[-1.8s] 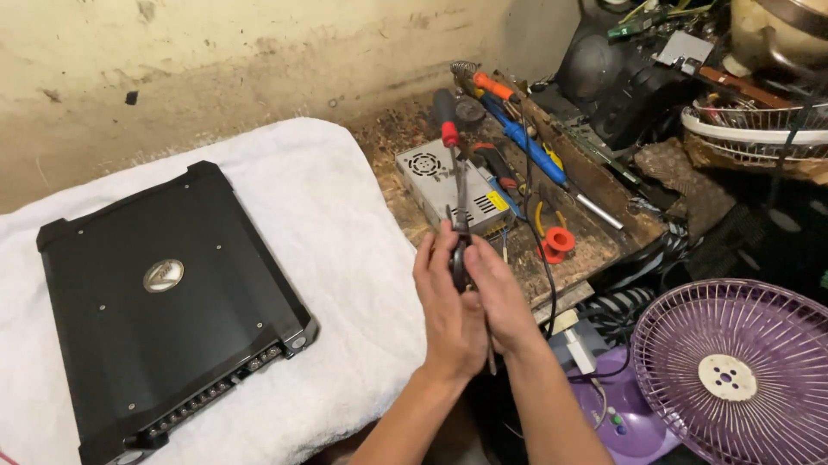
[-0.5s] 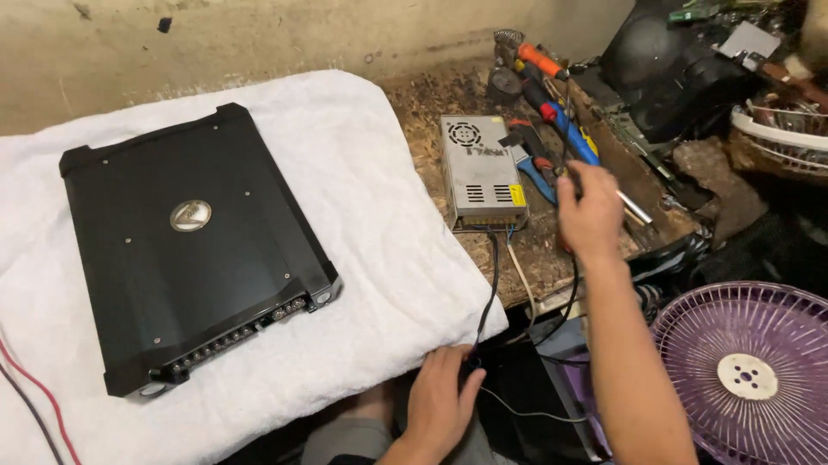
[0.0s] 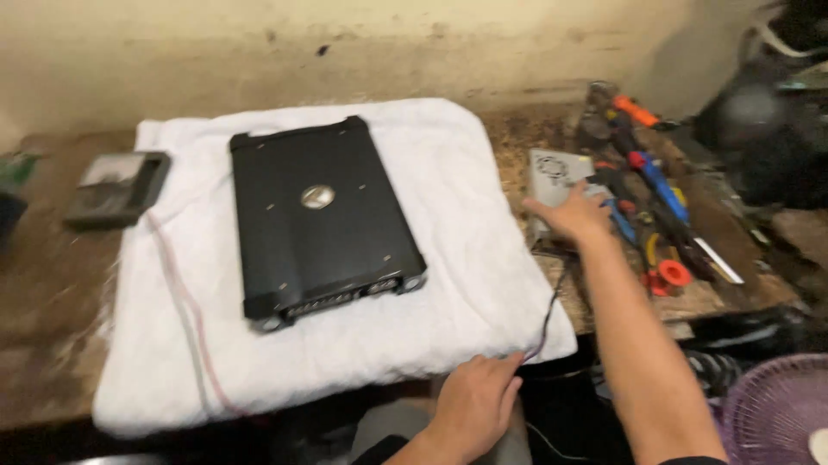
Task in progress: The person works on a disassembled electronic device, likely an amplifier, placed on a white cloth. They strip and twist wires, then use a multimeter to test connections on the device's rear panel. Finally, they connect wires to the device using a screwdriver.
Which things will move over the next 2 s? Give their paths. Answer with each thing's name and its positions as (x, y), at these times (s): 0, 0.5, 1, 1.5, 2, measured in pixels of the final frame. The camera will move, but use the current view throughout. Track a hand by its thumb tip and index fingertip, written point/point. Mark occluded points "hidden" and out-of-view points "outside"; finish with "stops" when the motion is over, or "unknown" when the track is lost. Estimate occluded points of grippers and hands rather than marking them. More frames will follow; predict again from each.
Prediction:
silver metal power supply: (567, 196) (511, 210) (481, 232) stops
black cable with thin blue and brown wire ends: (540, 338) (464, 369) (437, 384) (442, 341) (434, 365)
left hand: (518, 381)/(522, 354) (436, 401)/(436, 387) (383, 400)/(435, 378) (303, 353)/(416, 336) (404, 366)/(418, 361)
right hand: (522, 203)/(588, 181) (483, 225)/(529, 183) (457, 253)/(488, 212) (461, 339)/(452, 337) (452, 377)/(453, 350)

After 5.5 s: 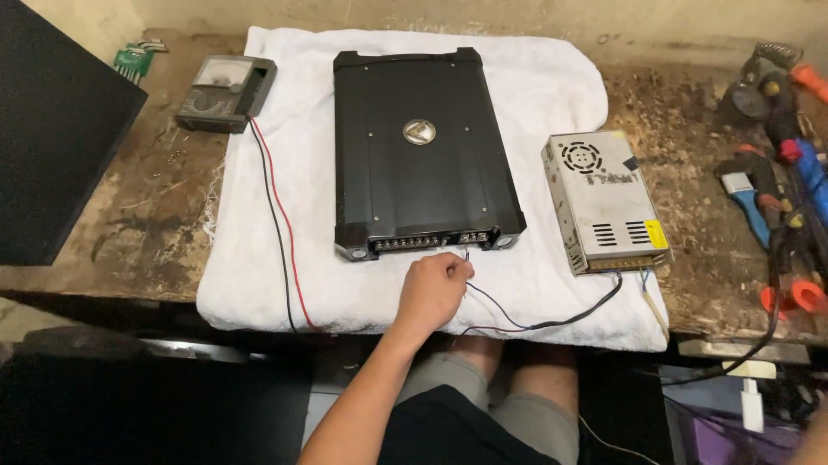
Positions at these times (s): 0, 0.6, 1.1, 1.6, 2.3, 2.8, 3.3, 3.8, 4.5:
black cable with thin blue and brown wire ends: (528, 327) (513, 325) (506, 323) (510, 317) (510, 313) (511, 315) (509, 315) (512, 316) (508, 310)
screwdriver with translucent yellow handle: hidden (503, 277) (491, 267) (493, 256) (484, 257) (489, 256) (481, 256) (481, 247) (488, 256)
left hand: (465, 267)/(472, 276) (461, 267)/(462, 285) (457, 268)/(462, 279) (457, 262)/(464, 273) (459, 256)/(464, 263) (458, 257)/(466, 269) (458, 256)/(465, 267) (458, 256)/(464, 268) (454, 278)/(457, 254)

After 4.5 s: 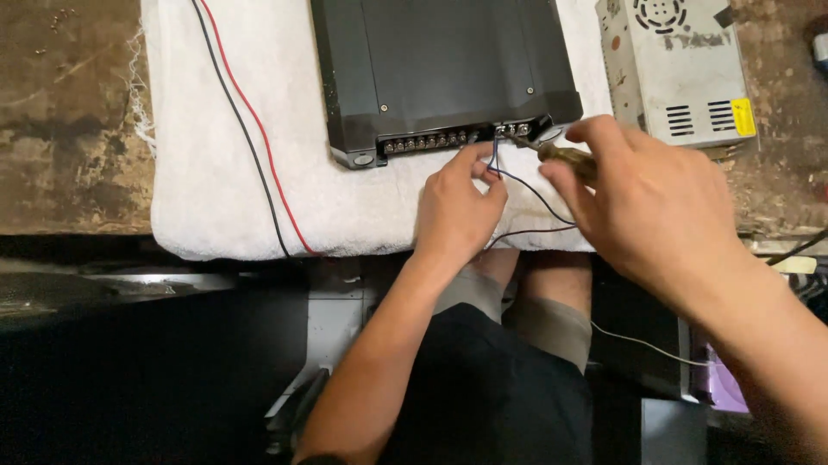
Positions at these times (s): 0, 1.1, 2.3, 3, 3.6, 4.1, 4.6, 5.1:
black cable with thin blue and brown wire ends: (563, 221) (579, 216) (574, 200) (575, 197) (571, 195) (561, 184) stops
screwdriver with translucent yellow handle: (552, 152) (600, 177) (572, 157) (586, 150) (583, 156) (578, 153) stops
left hand: (492, 183)/(494, 151) (518, 170)/(507, 163) (506, 155)/(501, 164) stops
right hand: (555, 170)/(597, 154) (605, 194)/(615, 169) (584, 157)/(613, 157) (594, 171)/(612, 142) (595, 175)/(606, 149) (589, 179)/(595, 160) (585, 169)/(605, 158) (584, 165)/(614, 151)

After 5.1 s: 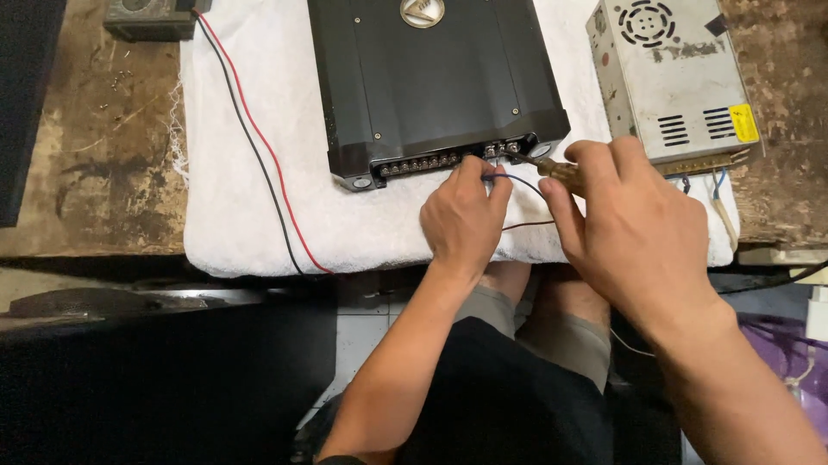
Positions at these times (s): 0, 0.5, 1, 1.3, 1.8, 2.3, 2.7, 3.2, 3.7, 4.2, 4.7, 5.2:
black cable with thin blue and brown wire ends: (542, 199) (551, 207) (548, 200) (545, 195) (546, 201) (540, 196) (550, 206) (554, 211) (574, 242) (596, 264) (526, 237) (571, 234)
screwdriver with translucent yellow handle: (547, 167) (548, 171) (546, 172) (548, 175) (547, 171) (545, 172) (549, 171) (559, 178) (603, 191) (636, 204) (644, 179) (641, 191)
left hand: (492, 174)/(487, 178) (490, 174)/(490, 184) (494, 168)/(492, 180) (497, 168)/(492, 180) (497, 166)/(490, 177) (498, 167)/(490, 178) (498, 167)/(491, 180) (501, 175)/(492, 173) (540, 247)/(548, 239) (558, 240)/(570, 227) (565, 275)/(572, 269) (555, 256)/(553, 255)
right hand: (551, 181)/(579, 166) (552, 179)/(581, 169) (556, 202)/(565, 168) (550, 194)/(555, 159) (553, 185)/(568, 146) (549, 182)/(565, 145) (551, 182)/(569, 161) (564, 181)/(579, 167) (611, 219)/(618, 188) (616, 217)/(642, 183) (591, 208)/(595, 209) (594, 211)/(599, 224)

